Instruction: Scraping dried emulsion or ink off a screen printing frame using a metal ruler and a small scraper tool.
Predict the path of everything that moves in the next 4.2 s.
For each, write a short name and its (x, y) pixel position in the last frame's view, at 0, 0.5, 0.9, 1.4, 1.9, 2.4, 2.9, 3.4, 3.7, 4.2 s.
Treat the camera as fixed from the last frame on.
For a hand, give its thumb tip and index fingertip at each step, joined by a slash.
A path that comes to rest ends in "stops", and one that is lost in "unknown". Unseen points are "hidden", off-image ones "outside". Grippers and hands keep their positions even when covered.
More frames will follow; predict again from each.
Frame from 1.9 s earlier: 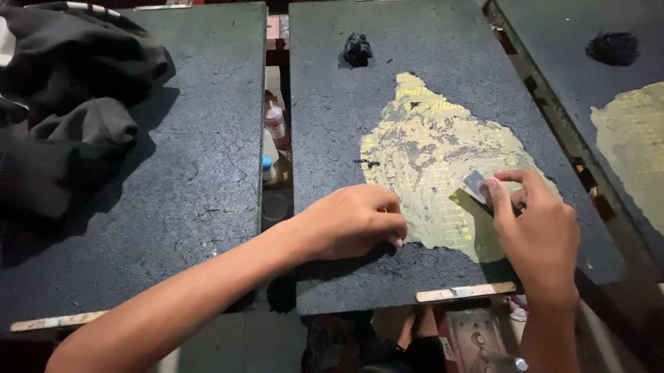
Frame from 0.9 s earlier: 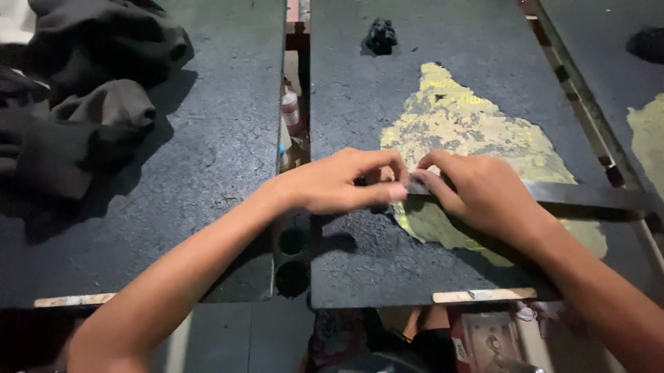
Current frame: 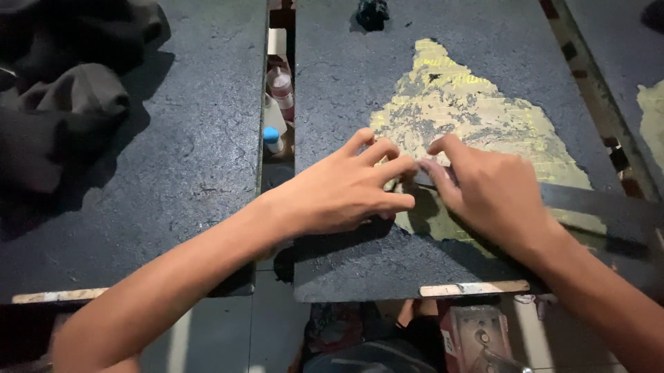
long metal ruler: (555, 198) (547, 227) (544, 220) (549, 206) (574, 203) (579, 200) (566, 205) (565, 194) (571, 197) (574, 195)
left hand: (380, 197)/(398, 203) (389, 201)/(399, 207) (391, 203)/(390, 212) (380, 203)/(366, 202) (376, 177)/(367, 151) (346, 127)/(384, 81) (392, 155)/(388, 145) (397, 101)/(412, 69) (450, 81)/(454, 57) (423, 33)/(420, 40)
right hand: (425, 167)/(439, 156) (417, 189)/(423, 175) (416, 187)/(416, 175) (418, 175)/(431, 161) (451, 147)/(466, 133) (456, 142)/(475, 131) (443, 149)/(462, 140) (453, 141)/(466, 139) (460, 140)/(473, 139) (460, 142)/(471, 139)

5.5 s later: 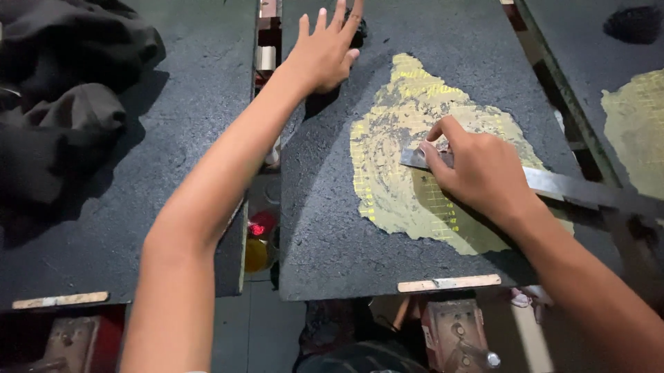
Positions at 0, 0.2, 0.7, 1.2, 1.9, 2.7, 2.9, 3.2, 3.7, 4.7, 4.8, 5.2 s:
long metal ruler: (536, 180) (536, 171) (497, 103) (472, 99) (470, 110) (465, 128) (469, 143) (473, 133) (468, 132) (475, 124) (474, 125) (469, 132)
left hand: (357, 49)/outside (354, 49)/outside (338, 73)/(319, 46) (341, 77)/(321, 50) (343, 77)/(324, 49) stops
right hand: (426, 150)/(438, 143) (417, 159)/(434, 158) (372, 126)/(390, 150) (356, 133)/(377, 149) (357, 126)/(377, 147) (360, 135)/(378, 160) (371, 143)/(380, 162) (377, 130)/(385, 148) (363, 136)/(380, 161) (377, 125)/(389, 152) (371, 128)/(384, 151) (358, 130)/(372, 147)

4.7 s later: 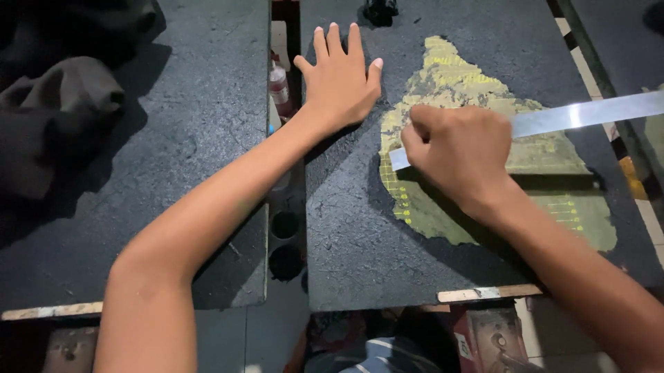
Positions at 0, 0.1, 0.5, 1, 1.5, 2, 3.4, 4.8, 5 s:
long metal ruler: (534, 123) (531, 124) (522, 131) (520, 137) (539, 115) (523, 119) (516, 149) (519, 137) (514, 139)
left hand: (377, 61)/(352, 25) (377, 62)/(353, 25) (377, 63)/(354, 26) (376, 62)/(354, 25) (361, 47)/(346, 14) (349, 29)/(326, 5) (350, 29)/(332, 17) (344, 24)/(329, 21) (334, 20)/(321, 18)
right hand: (416, 119)/(430, 149) (407, 122)/(422, 148) (391, 123)/(407, 143) (392, 121)/(406, 145) (417, 108)/(424, 127) (392, 107)/(411, 126) (390, 152)/(385, 132) (383, 138)/(391, 131) (383, 134)/(382, 118)

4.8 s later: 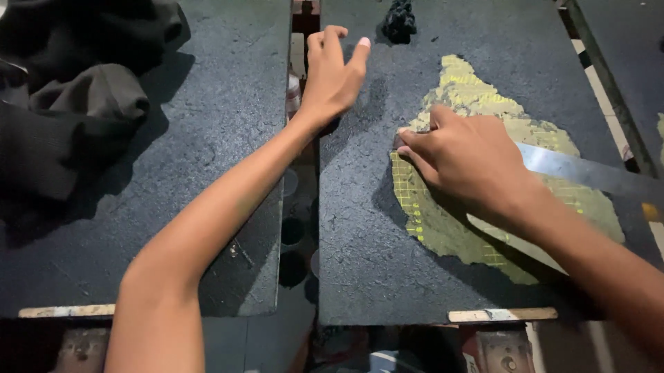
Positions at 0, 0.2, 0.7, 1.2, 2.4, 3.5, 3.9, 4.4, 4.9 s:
long metal ruler: (536, 160) (531, 162) (541, 151) (536, 150) (565, 153) (517, 190) (556, 146) (523, 115) (508, 160)
left hand: (365, 41)/(349, 36) (355, 37)/(342, 32) (355, 37)/(345, 39) (351, 33)/(342, 37) (341, 29)/(339, 40) (334, 31)/(332, 46) (334, 28)/(333, 48) (348, 39)/(340, 49) (354, 37)/(343, 47)
right hand: (399, 153)/(406, 147) (399, 150)/(398, 133) (417, 125)/(408, 107) (402, 158)/(396, 144) (432, 110)/(429, 87) (394, 137)/(401, 132) (409, 128)/(409, 118) (412, 193)/(417, 183) (401, 194)/(407, 191)

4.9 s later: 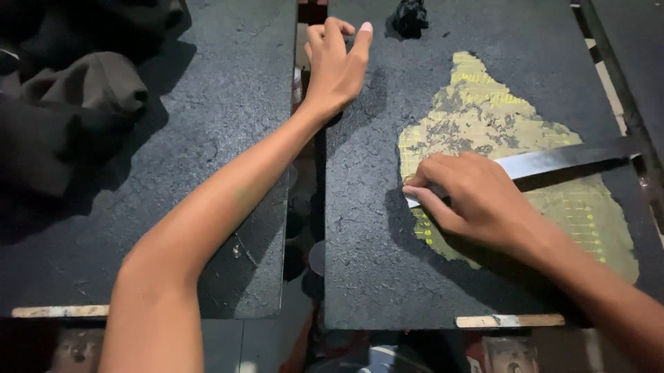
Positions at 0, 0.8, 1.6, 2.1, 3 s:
long metal ruler: (524, 166) (543, 153) (533, 179) (532, 179) (527, 166)
left hand: (365, 32)/(352, 41) (358, 32)/(351, 42) (364, 23)/outside (364, 30)/(350, 37) (358, 29)/(358, 33)
right hand: (411, 197)/(417, 193) (424, 180)/(421, 165) (423, 183)/(423, 174) (415, 183)/(421, 181) (421, 174)/(425, 183)

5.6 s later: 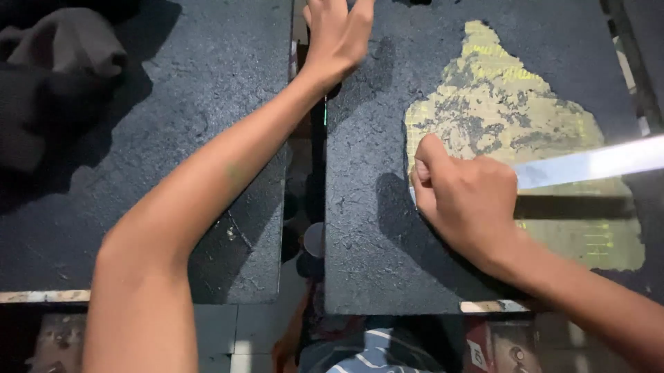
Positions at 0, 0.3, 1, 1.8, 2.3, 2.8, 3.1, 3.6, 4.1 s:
long metal ruler: (542, 172) (537, 172) (545, 170) outside outside (612, 151) (613, 180) (580, 240) (597, 246)
right hand: (430, 162)/(434, 173) (432, 163)/(438, 175) (426, 150)/(430, 155) (587, 40)/(602, 43) (561, 54)/(575, 44) (477, 146)/(464, 121) (463, 167)/(457, 157) (443, 180)/(446, 156) (449, 184)/(441, 162)

